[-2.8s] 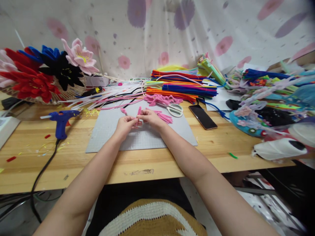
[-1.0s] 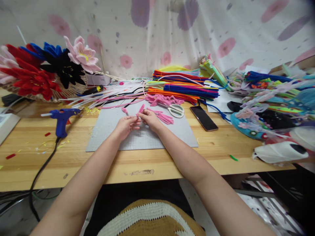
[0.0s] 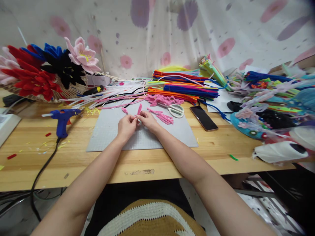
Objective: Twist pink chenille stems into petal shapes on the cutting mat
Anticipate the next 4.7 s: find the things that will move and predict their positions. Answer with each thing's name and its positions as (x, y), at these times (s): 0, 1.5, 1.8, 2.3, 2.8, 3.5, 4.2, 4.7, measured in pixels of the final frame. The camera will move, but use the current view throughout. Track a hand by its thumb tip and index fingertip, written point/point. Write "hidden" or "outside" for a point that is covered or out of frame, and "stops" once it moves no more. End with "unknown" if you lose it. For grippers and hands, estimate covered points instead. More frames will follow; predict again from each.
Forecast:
left hand: (138, 118)/(137, 120) (141, 116)/(140, 118) (143, 120)/(141, 121) (140, 117)/(137, 119) (141, 121)/(140, 122) (140, 119)/(142, 121) (140, 118)/(142, 118) (144, 120)/(143, 121)

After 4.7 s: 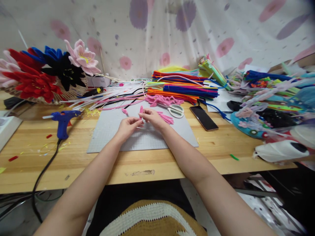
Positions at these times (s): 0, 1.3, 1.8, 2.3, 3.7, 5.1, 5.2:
pink chenille stem petal: (142, 113) (137, 120) (134, 117) (135, 116) (133, 117) stops
left hand: (144, 121)/(143, 121) (136, 118)/(134, 121) (138, 117)/(134, 121) (137, 118)/(135, 117) (136, 118)/(135, 117) (135, 113)/(133, 118) (136, 113)/(132, 119)
right hand: (138, 114)/(143, 117) (140, 124)/(143, 125) (137, 118)/(139, 120) (137, 120)/(138, 121) (136, 119)/(137, 121) (134, 123)/(136, 123) (134, 123)/(136, 124)

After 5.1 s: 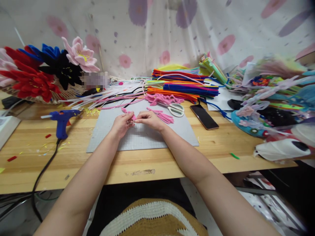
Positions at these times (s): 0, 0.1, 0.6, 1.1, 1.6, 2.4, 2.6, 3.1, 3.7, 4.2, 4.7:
pink chenille stem petal: (133, 118) (133, 118) (133, 119) (132, 118) (132, 118) (135, 115) (133, 115) (132, 110) (135, 112) (130, 111) (129, 111)
pink chenille stem petal: (124, 110) (124, 110) (124, 110) (124, 110) (124, 110) (124, 110) hidden hidden hidden (133, 105) (133, 104)
left hand: (135, 112)/(133, 117) (136, 112)/(132, 118) (135, 113)/(131, 119) (133, 112)/(131, 119) (133, 111)/(132, 118) (125, 107)/(127, 112) (135, 115)/(131, 110) (133, 111)/(129, 104) (131, 116)/(131, 108) (131, 115)/(129, 109) (129, 116)/(126, 109)
right hand: (134, 122)/(136, 123) (134, 122)/(136, 123) (134, 122)/(135, 123) (133, 123)/(134, 125) (133, 123)/(134, 125) (135, 122)/(137, 123) (135, 122)/(135, 124) (144, 112)/(140, 108) (191, 109)/(188, 101) (201, 120)/(204, 116) (200, 121)/(210, 111)

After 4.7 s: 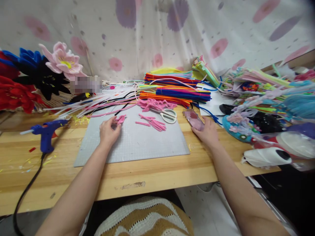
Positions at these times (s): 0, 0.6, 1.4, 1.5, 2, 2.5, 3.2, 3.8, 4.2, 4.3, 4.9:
pink chenille stem petal: (120, 121) (121, 122) (125, 126) (125, 126) (119, 123) (121, 123) (112, 125) stops
pink chenille stem petal: (122, 117) (122, 119) (115, 120) stops
short pink chenille stem: (143, 124) (143, 124) (143, 124) (143, 124) (143, 124) (143, 124) (140, 126) (129, 122) (128, 124) (128, 124) (133, 126)
left hand: (120, 124)/(117, 117) (119, 123)/(116, 117) (128, 130)/(129, 120) (127, 129)/(130, 121) (115, 125)/(118, 118) (121, 126)/(125, 118) (135, 126)/(136, 126) (128, 123)/(129, 122) (127, 123)/(124, 117) (128, 122)/(126, 117) (133, 124)/(133, 118)
right hand: (192, 128)/(202, 117) (201, 129)/(198, 122) (201, 130)/(196, 124) (202, 130)/(197, 124) (203, 132)/(198, 126) (204, 128)/(204, 122) (143, 123)/(144, 120) (197, 126)/(192, 118) (201, 126)/(197, 120) (199, 125)/(196, 119) (156, 123)/(154, 118)

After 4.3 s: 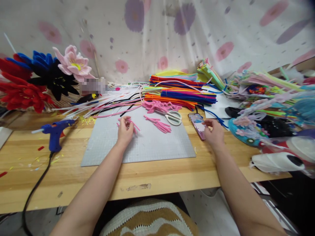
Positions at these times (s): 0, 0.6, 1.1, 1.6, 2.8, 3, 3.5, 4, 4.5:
left hand: (133, 123)/(131, 118) (139, 125)/(139, 119) (136, 123)/(135, 120) (136, 121)/(133, 120) (140, 123)/(138, 122) (138, 123)/(137, 122) stops
right hand: (205, 127)/(202, 121) (161, 124)/(159, 120) (218, 134)/(215, 125) (210, 134)/(205, 126) (154, 122)/(155, 120) (151, 120)/(152, 120) (195, 129)/(191, 121) (208, 129)/(202, 122) (212, 134)/(207, 126)

